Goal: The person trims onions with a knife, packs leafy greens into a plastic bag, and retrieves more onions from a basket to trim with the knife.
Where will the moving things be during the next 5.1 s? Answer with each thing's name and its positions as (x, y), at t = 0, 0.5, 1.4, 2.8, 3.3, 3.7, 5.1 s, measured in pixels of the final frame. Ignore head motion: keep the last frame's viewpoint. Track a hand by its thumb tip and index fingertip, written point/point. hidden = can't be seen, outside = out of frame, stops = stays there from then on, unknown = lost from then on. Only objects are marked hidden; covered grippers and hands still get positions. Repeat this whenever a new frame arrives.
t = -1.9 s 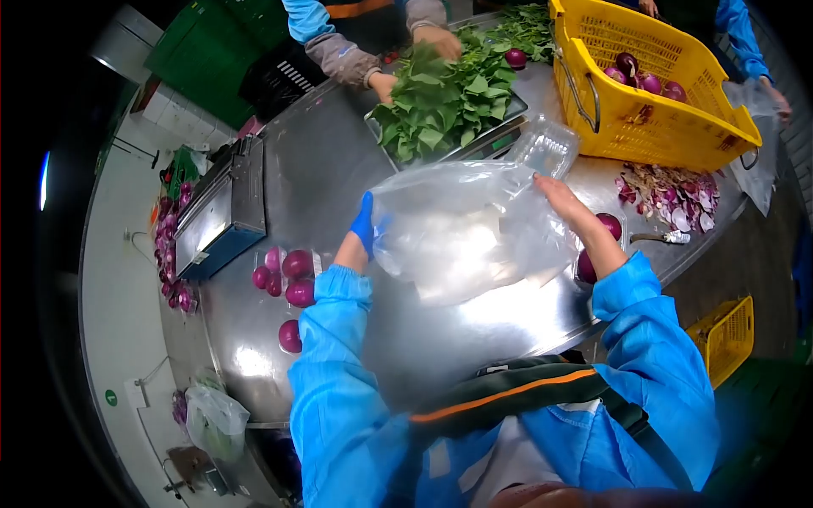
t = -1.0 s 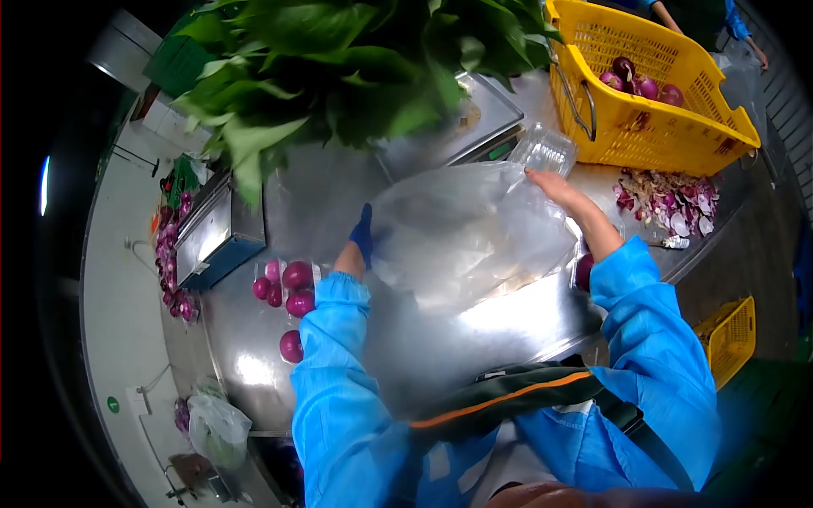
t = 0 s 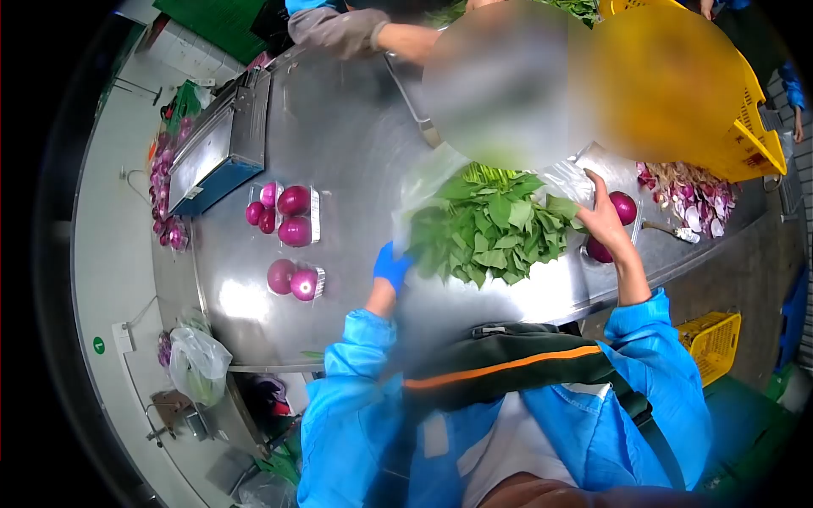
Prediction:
large clear plastic bag: (489, 218) (483, 227) (467, 233) (473, 257) (487, 273) (495, 268) (488, 237)
bunch of leafy greens: (489, 226) (485, 231) (484, 227) (493, 253) (484, 285) (509, 286) (499, 246)
left hand: (412, 250)/(409, 243) (355, 233)/(363, 215) (308, 253)/(316, 229) (283, 289)/(303, 240) (371, 316)/(370, 283) (374, 275)/(375, 242) (371, 201)/(362, 179)
right hand: (572, 204)/(585, 173) (588, 161)/(589, 147) (597, 145)/(585, 136) (610, 181)/(600, 168) (594, 217)/(588, 205) (600, 229)/(611, 211) (586, 179)/(586, 171)

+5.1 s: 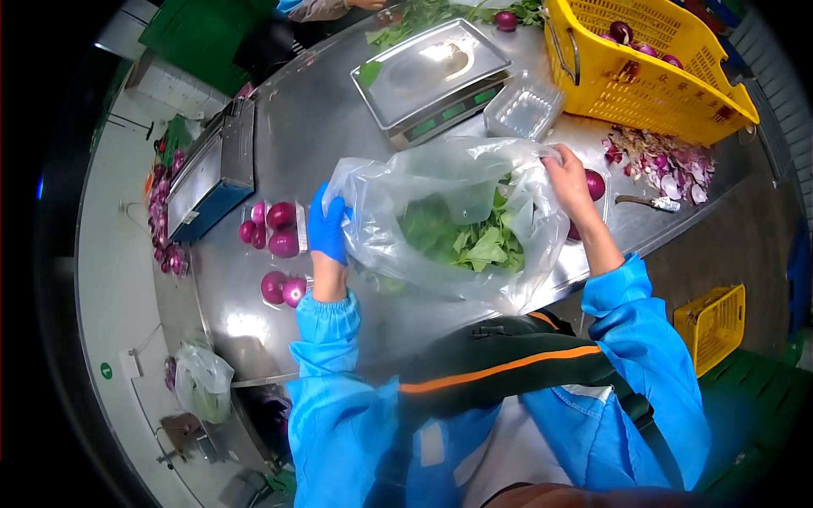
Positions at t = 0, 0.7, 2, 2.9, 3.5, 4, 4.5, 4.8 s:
large clear plastic bag: (451, 222) (454, 228) (438, 254) (763, 314) (794, 251) (801, 179) (764, 61) (707, 11)
bunch of leafy greens: (464, 231) (471, 240) (442, 261) (751, 316) (785, 254) (795, 185) (764, 70) (708, 12)
left hand: (340, 199)/(333, 182) (401, 248)/(350, 206) (292, 276)/(312, 235) (763, 277)/(761, 267) (792, 215)/(791, 211) (802, 152)/(797, 145) unknown
right hand: (543, 158)/(544, 151) (534, 233)/(575, 189) (544, 225)/(525, 213) (774, 353)/(774, 333) (804, 305)/(801, 295) outside/(810, 203) unknown

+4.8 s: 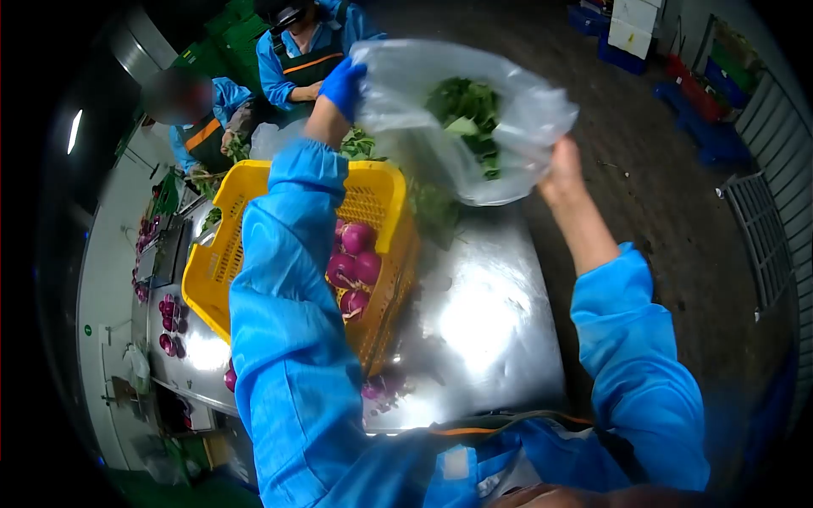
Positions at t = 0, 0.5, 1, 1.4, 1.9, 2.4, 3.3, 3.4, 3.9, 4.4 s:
large clear plastic bag: (464, 118) (440, 137) stops
bunch of leafy greens: (465, 121) (448, 153) stops
curved knife: (279, 396) (279, 396) (279, 396) (279, 396) (288, 383) (256, 375) (223, 372) (217, 367) (204, 356) (206, 356)
clear tray with two large red onions: (231, 377) (231, 377) (231, 377) (231, 377) (231, 377) (264, 367) (178, 329) stops
clear tray with two red onions: (170, 345) (170, 345) (170, 345) (170, 345) (170, 345) (170, 345) (170, 345) (169, 343) (171, 333) (164, 330)
left hand: (366, 65)/(375, 60) (367, 139)/(350, 109) (437, 482)/(437, 465) (337, 500)/(336, 487) (231, 432)/(223, 423) (243, 370)/(246, 365) (168, 342)/(162, 336) (170, 347)/(159, 341) (173, 332)/(163, 330) (185, 331)/(179, 317)
right hand: (547, 123)/(532, 118) (530, 216)/(545, 195) (460, 425)/(457, 420) (335, 451)/(337, 445) (307, 392)/(303, 384) (266, 388)/(268, 381) (231, 376)/(237, 378) (225, 374)/(230, 376) (210, 361)/(215, 363) (212, 363)/(216, 366)

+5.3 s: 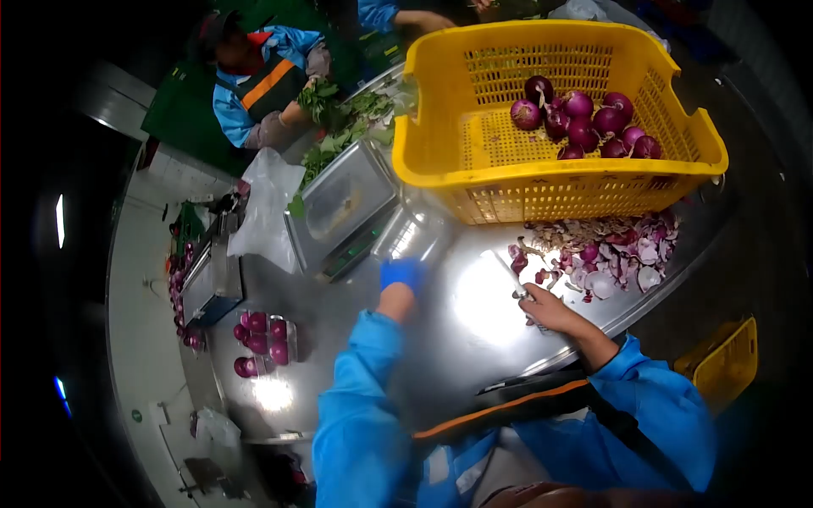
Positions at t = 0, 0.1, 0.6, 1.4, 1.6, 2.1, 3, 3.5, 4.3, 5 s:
curved knife: (518, 287) (538, 275) (540, 295) (573, 254) (582, 259) (600, 244) (596, 276) (593, 272) (588, 262) (596, 280)
clear plastic tray: (409, 239) (406, 238) (428, 330) (470, 335) stops
red onion: (582, 132) (582, 132) (582, 132) (582, 132) (584, 137) (594, 128) (537, 283) (548, 305) (543, 281) (546, 307)
left hand: (422, 265)/(416, 265) (422, 263)/(414, 269) (439, 320)/(430, 330) (595, 118)/(609, 95) (583, 130)/(585, 122) (602, 137)/(596, 116) (524, 274)/(542, 248) (535, 296)/(548, 272) (568, 302)/(525, 254) (566, 317)/(537, 271)
right hand: (517, 301)/(515, 297) (538, 295)/(535, 285) (539, 311)/(537, 306) (572, 284)/(559, 268) (577, 282)/(566, 268) (590, 269)/(581, 259) (594, 286)/(593, 274) (588, 282)/(586, 274) (576, 267)/(558, 277) (594, 290)/(586, 271)

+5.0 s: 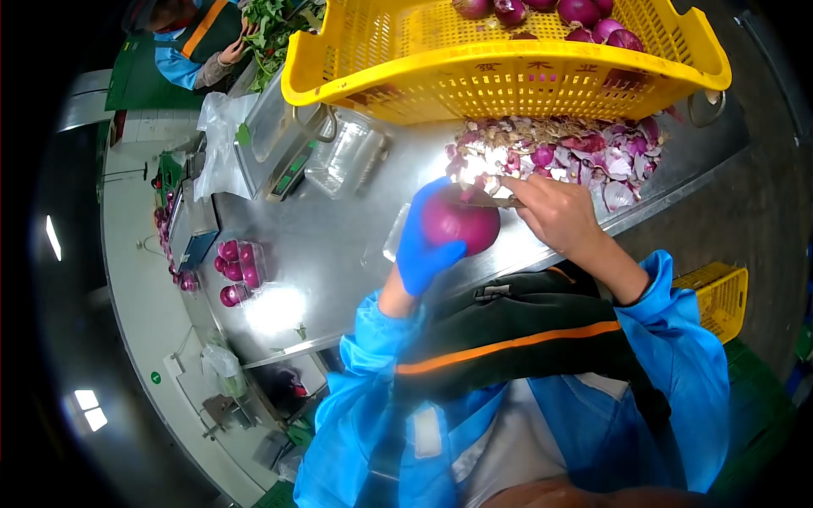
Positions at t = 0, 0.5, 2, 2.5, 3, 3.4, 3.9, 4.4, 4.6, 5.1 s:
curved knife: (498, 201) (501, 181) hidden hidden hidden (507, 149) (500, 195) (500, 210) (520, 191) (486, 203)
red onion: (461, 222) (445, 199) (388, 253) stops
red onion: (581, 37) (581, 37) (581, 37) (588, 50) outside (456, 181) (445, 214) (456, 226) (450, 230) (460, 204)
left hand: (464, 243)/(443, 182) (474, 218)/(411, 174) (575, 40)/(589, 12) (592, 65)/(590, 34) outside (417, 167)/(464, 143) (414, 213)/(446, 185) (434, 233)/(459, 192) (421, 241)/(462, 190) (461, 220)/(468, 173)
right hand: (522, 207)/(505, 184) (491, 205)/(494, 173) (552, 171)/(545, 159) (570, 160)/(563, 153) (578, 151)/(571, 142) (488, 201)/(506, 124) (507, 208)/(512, 194) (510, 224)/(512, 209) (533, 195)/(530, 187) (515, 206)/(515, 199)

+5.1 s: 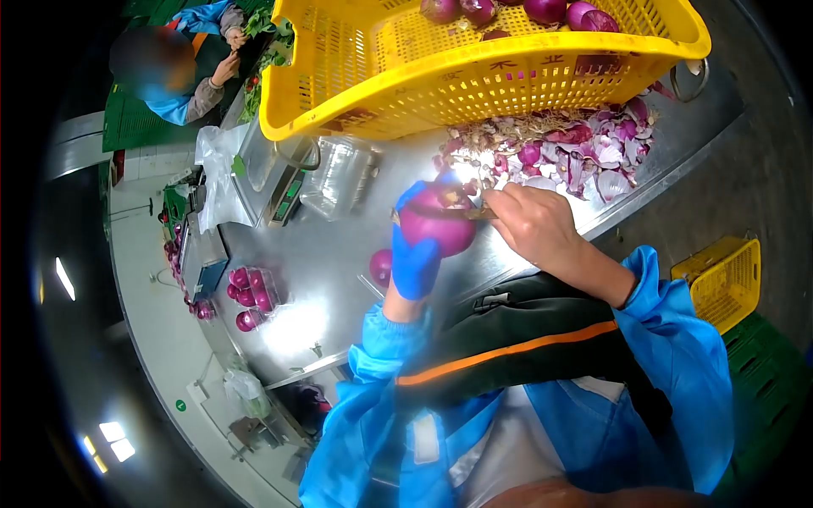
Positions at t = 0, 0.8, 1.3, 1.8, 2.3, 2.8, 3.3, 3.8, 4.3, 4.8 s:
curved knife: (467, 213) (492, 199) (482, 207) (490, 211) (495, 175) (516, 179) (488, 199) (436, 229) (398, 251) (384, 253)
clear plastic tray: (387, 276) (387, 276) (387, 276) (387, 276) (387, 276) (387, 276) (387, 276) (401, 274) (395, 277) (351, 280)
red onion: (385, 267) (385, 267) (385, 267) (385, 267) (385, 267) (385, 267) (385, 267) (383, 279) (377, 285) (337, 291)
red onion: (438, 220) (454, 208) (449, 217) (458, 235) (467, 223) (447, 207) (455, 226) (384, 263) (390, 270) (342, 276)
left hand: (435, 237)/(444, 186) (439, 206)/(452, 177) (459, 238)/(438, 185) (467, 254)/(448, 199) (486, 249)/(458, 191) (466, 225)/(427, 180) (464, 248)/(433, 202) (379, 284)/(368, 268) (390, 286)/(364, 267) (358, 287)/(336, 270)
right hand: (498, 213)/(496, 206) (468, 241)/(468, 172) (491, 212)/(487, 187) (516, 208)/(506, 189) (487, 209)/(488, 167) (500, 231)/(498, 221) (469, 219)/(467, 198) (390, 279)/(384, 240) (401, 265)/(402, 243) (389, 268)/(391, 252)

